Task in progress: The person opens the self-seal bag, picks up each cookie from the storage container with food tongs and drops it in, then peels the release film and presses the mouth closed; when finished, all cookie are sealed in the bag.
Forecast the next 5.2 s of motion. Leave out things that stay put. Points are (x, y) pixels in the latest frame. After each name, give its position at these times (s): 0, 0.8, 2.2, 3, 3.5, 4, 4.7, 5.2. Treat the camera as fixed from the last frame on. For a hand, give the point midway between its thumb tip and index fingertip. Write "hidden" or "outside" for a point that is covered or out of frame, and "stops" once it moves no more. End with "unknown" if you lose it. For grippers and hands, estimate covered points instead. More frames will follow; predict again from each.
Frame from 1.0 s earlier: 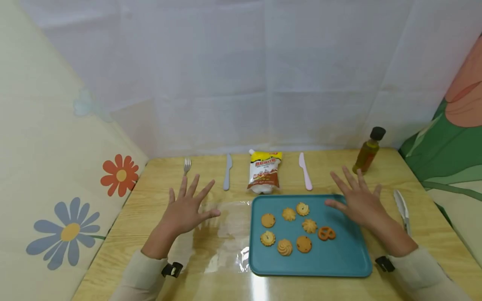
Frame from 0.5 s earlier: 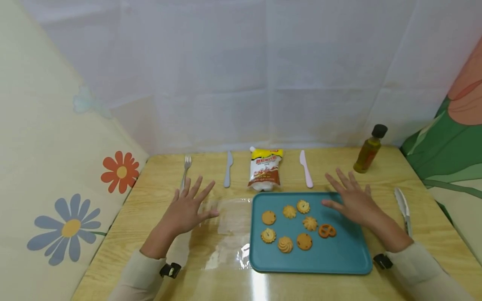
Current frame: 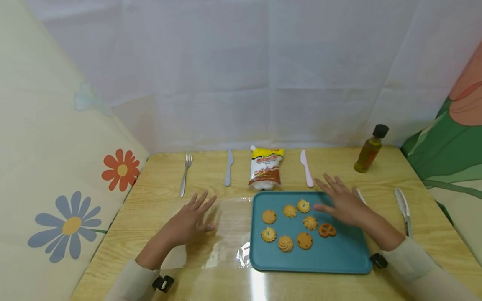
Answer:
left hand: (201, 210) (201, 224) (199, 223) (185, 224) (184, 224) (182, 220) (180, 221) (186, 222)
right hand: (297, 192) (264, 210) (230, 227) unknown

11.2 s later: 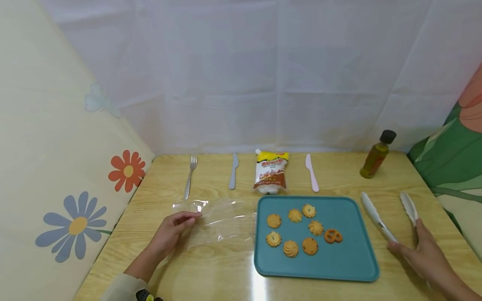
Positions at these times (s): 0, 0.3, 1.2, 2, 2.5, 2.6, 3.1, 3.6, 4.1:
metal food tongs: (404, 235) (401, 227) (363, 224) (346, 210) stops
pale round scalloped cookie: (309, 211) (309, 211) (309, 211) (309, 211) (309, 211) (309, 211) (311, 209) (318, 204) (320, 206)
right hand: (386, 225) (379, 219) (338, 220) (323, 210) (322, 209) (322, 209) stops

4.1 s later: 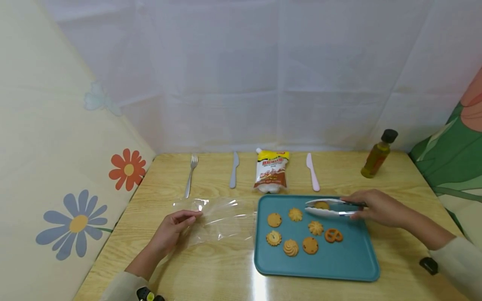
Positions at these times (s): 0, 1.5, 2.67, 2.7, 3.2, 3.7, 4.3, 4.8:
metal food tongs: (346, 208) (347, 206) (290, 205) (288, 205) (264, 209) (245, 214) (241, 216) (248, 215)
pale round scalloped cookie: (321, 206) (322, 203) hidden hidden hidden hidden hidden (230, 232)
right hand: (327, 207) (327, 206) (276, 204) (274, 205) (249, 208) (229, 213) (228, 214) (235, 213)

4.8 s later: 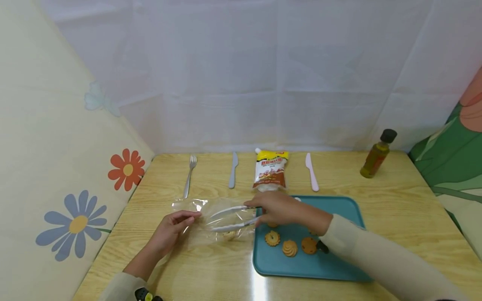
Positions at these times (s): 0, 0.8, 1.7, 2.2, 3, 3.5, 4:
metal food tongs: (246, 215) (275, 216) (317, 224) (342, 231) (365, 244) stops
right hand: (234, 213) (259, 215) (300, 221) (321, 230) (347, 241) stops

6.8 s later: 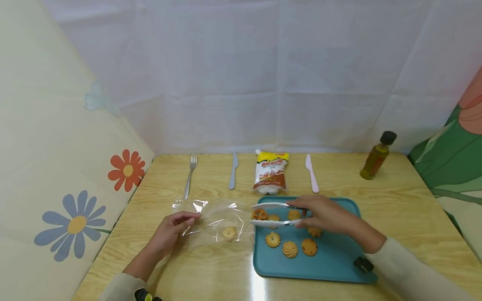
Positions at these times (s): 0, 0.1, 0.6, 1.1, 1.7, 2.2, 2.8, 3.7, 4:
metal food tongs: (291, 213) (287, 214) (269, 213) (277, 218) (278, 220) (260, 218) (249, 220) (263, 221) (274, 220)
pretzel-shaped cookie: (260, 216) (256, 216) (242, 218) (248, 221) (249, 224) (233, 223) (222, 227) stops
right hand: (274, 214) (270, 213) (255, 214) (262, 217) (262, 219) (244, 216) (233, 218) (247, 219) (258, 219)

